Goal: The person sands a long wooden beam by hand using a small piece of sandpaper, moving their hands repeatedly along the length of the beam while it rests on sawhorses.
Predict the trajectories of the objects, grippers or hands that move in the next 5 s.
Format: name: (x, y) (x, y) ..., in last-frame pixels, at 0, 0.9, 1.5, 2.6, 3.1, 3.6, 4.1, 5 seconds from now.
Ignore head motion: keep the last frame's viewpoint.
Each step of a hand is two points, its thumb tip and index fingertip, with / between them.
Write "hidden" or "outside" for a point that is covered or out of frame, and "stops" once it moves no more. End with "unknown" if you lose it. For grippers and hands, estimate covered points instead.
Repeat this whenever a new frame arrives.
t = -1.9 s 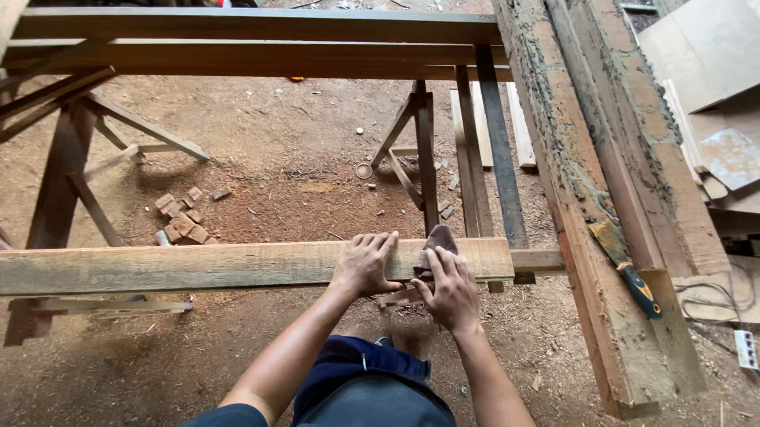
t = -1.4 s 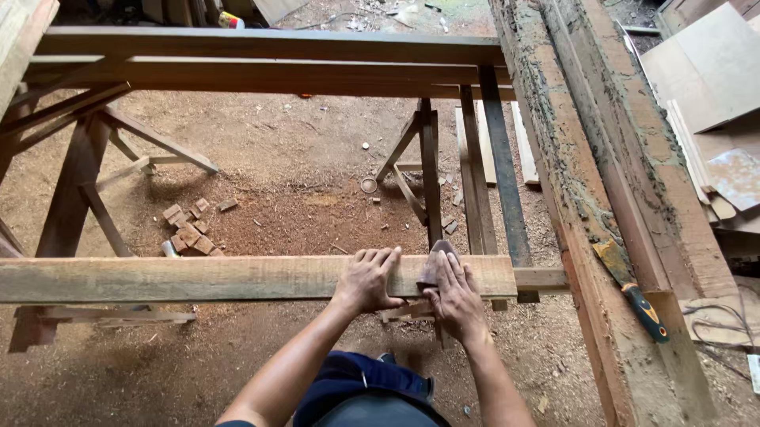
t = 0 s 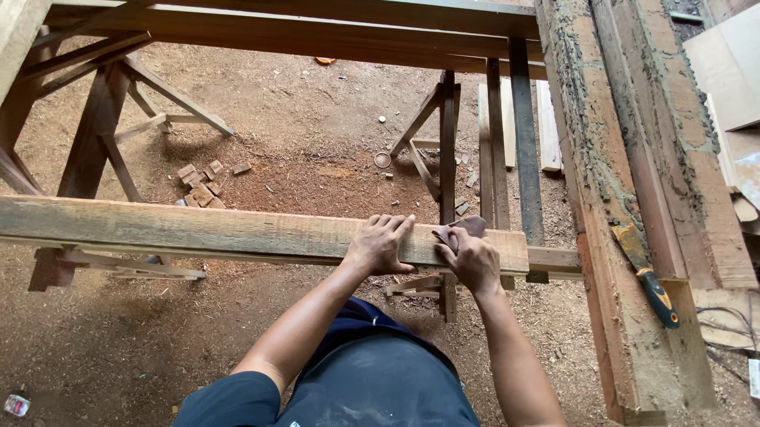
folded dark brown sandpaper: (464, 231) (415, 213) (408, 214) (429, 235) (474, 220) (457, 213) (485, 219) (446, 232)
left hand: (414, 273)/(409, 213) (384, 210)/(393, 204) (391, 224)/(401, 215) (385, 233)/(381, 199) (381, 252)/(358, 181) (370, 260)/(353, 197) (367, 258)/(352, 196) (365, 256)/(351, 188)
right hand: (440, 245)/(455, 240) (428, 218)/(426, 220) (403, 215)/(408, 202) (432, 245)/(424, 230) (457, 225)/(462, 208) (444, 207)/(439, 220) (468, 206)/(463, 214) (445, 243)/(440, 227)

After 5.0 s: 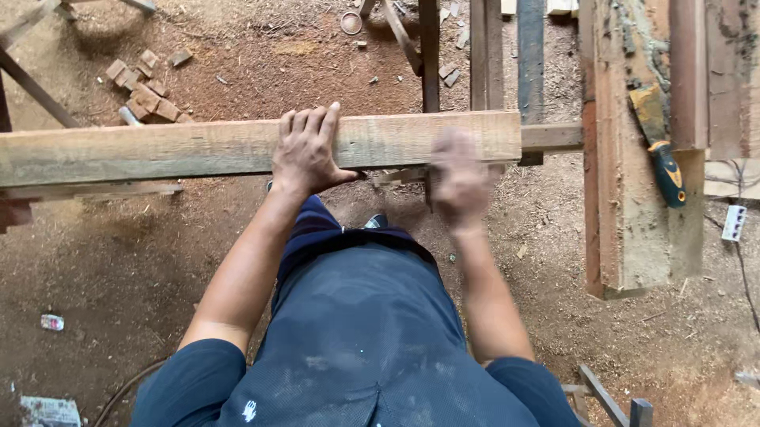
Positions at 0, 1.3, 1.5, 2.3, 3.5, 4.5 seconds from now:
folded dark brown sandpaper: (451, 147) (467, 142) (336, 157) (386, 157) (450, 155) (387, 156)
left hand: (360, 183)/(334, 102) (295, 186)/(268, 114) (301, 196)/(275, 130) (296, 203)/(270, 140) (287, 201)/(254, 132) (286, 200)/(257, 133)
right hand: (451, 161)/(443, 143) (441, 141)/(485, 119) (317, 183)/(346, 139) (378, 156)/(393, 145) (394, 154)/(437, 135) (352, 180)/(388, 140)

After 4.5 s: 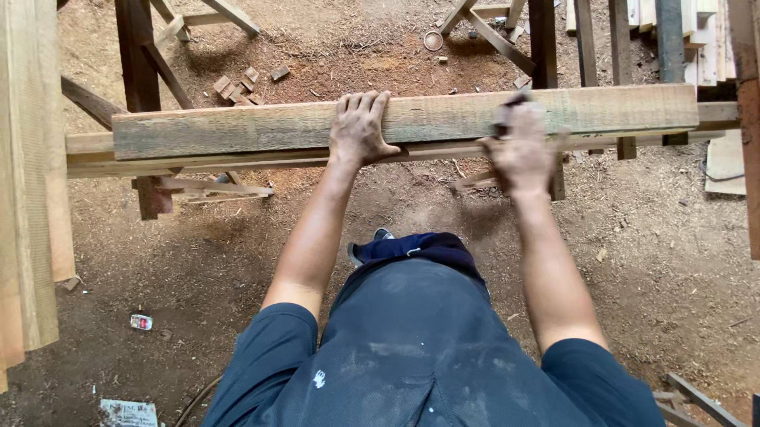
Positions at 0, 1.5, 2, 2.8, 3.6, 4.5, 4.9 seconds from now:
folded dark brown sandpaper: (514, 114) (402, 121) (366, 113) (268, 131) (352, 101) (297, 113) (258, 109)
left hand: (400, 160)/(382, 92) (397, 126)/(407, 112) (351, 118)/(358, 110) (286, 130)/(288, 114) (378, 107)/(377, 98) (247, 110)/(264, 107) (240, 101)/(250, 95)
right hand: (475, 138)/(514, 100) (467, 91)/(485, 99) (470, 86)/(488, 95) (479, 88)/(498, 96) (483, 88)/(486, 87) (470, 74)/(476, 88) (329, 128)/(332, 73)

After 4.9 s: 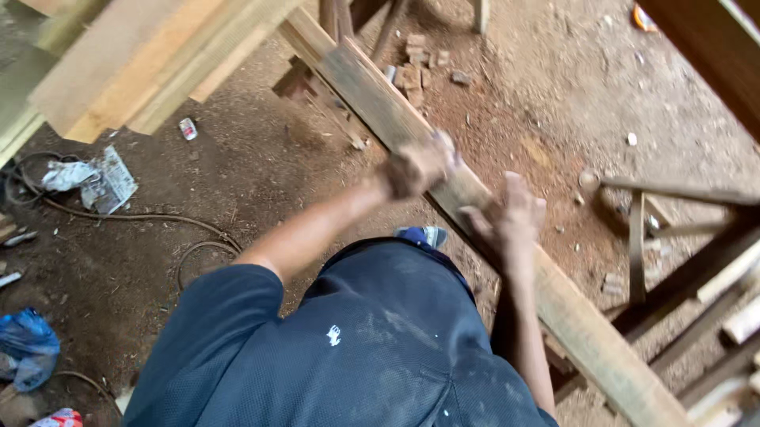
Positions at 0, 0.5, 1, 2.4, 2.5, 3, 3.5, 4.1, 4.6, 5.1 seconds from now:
folded dark brown sandpaper: (443, 152) (406, 116) (423, 152) (436, 147) (389, 88) (393, 95) (443, 169) (451, 184) (483, 196) (369, 76)
left hand: (439, 137)/(449, 137) (400, 106)/(407, 98) (417, 135)/(427, 124) (418, 131)/(428, 130) (393, 99)/(403, 97) (397, 108)/(407, 106) (424, 150)/(434, 149) (430, 160)/(442, 159) (463, 200)/(478, 193) (377, 97)/(383, 80)
right hand: (468, 213)/(513, 182) (427, 196)/(473, 151) (423, 196)/(473, 146) (424, 189)/(481, 143) (427, 190)/(484, 143) (449, 214)/(501, 170) (447, 223)/(507, 186) (450, 220)/(509, 183) (462, 221)/(512, 183) (449, 221)/(513, 180)

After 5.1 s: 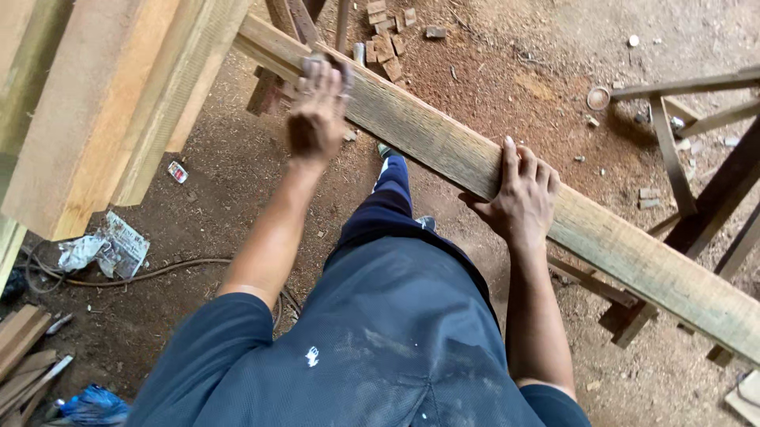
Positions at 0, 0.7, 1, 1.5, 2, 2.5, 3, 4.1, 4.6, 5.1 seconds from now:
folded dark brown sandpaper: (328, 75) (323, 69) (406, 116) (311, 69) (485, 170) (388, 93) (331, 70) (432, 157) (557, 234) (469, 176)
left hand: (343, 94)/(344, 74) (343, 89)/(344, 74) (409, 128)/(419, 124) (329, 83)/(330, 71) (470, 183)/(480, 169) (398, 102)/(400, 96) (354, 86)/(350, 75) (413, 121)/(414, 97) (408, 178)/(414, 106) (379, 170)/(396, 104)
right hand: (459, 199)/(514, 136) (456, 201)/(517, 138) (460, 200)/(519, 138) (456, 201)/(515, 138) (470, 196)/(516, 141) (459, 202)/(516, 141) (455, 200)/(513, 139) (401, 173)/(421, 144) (539, 250)/(539, 216) (434, 175)/(487, 158)

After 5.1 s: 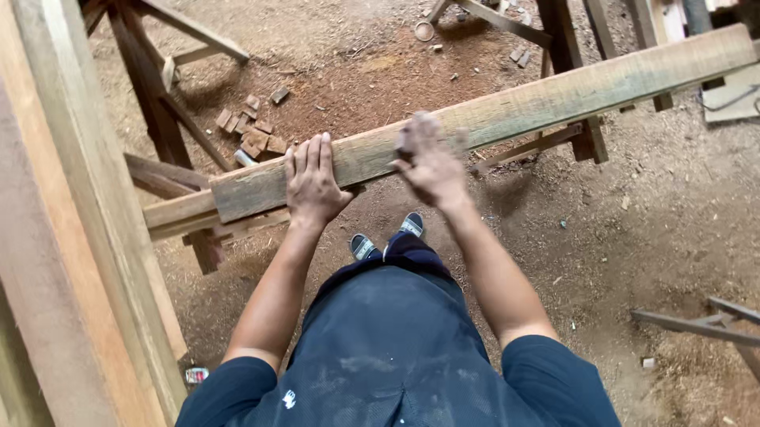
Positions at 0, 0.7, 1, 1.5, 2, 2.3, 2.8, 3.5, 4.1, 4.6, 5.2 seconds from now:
folded dark brown sandpaper: (416, 136) (423, 154) (538, 125) (605, 91) (505, 106) (581, 95) (598, 96) (675, 94) (665, 80) (547, 84) (582, 74)
left hand: (353, 192)/(322, 137) (355, 199)/(322, 138) (375, 199)/(335, 131) (439, 182)/(425, 141) (461, 131)/(442, 99) (473, 163)/(452, 95) (456, 167)/(463, 97) (462, 161)/(468, 97) (465, 160)/(461, 98) (476, 161)/(455, 95) (522, 107)/(486, 70)
right hand: (392, 158)/(416, 113) (417, 157)/(412, 140) (507, 134)/(529, 102) (565, 99)/(599, 72) (485, 136)/(499, 95) (540, 112)/(573, 78) (575, 116)/(604, 83) (629, 115)/(680, 81) (636, 95)/(641, 77) (537, 112)/(544, 78) (559, 110)/(588, 57)

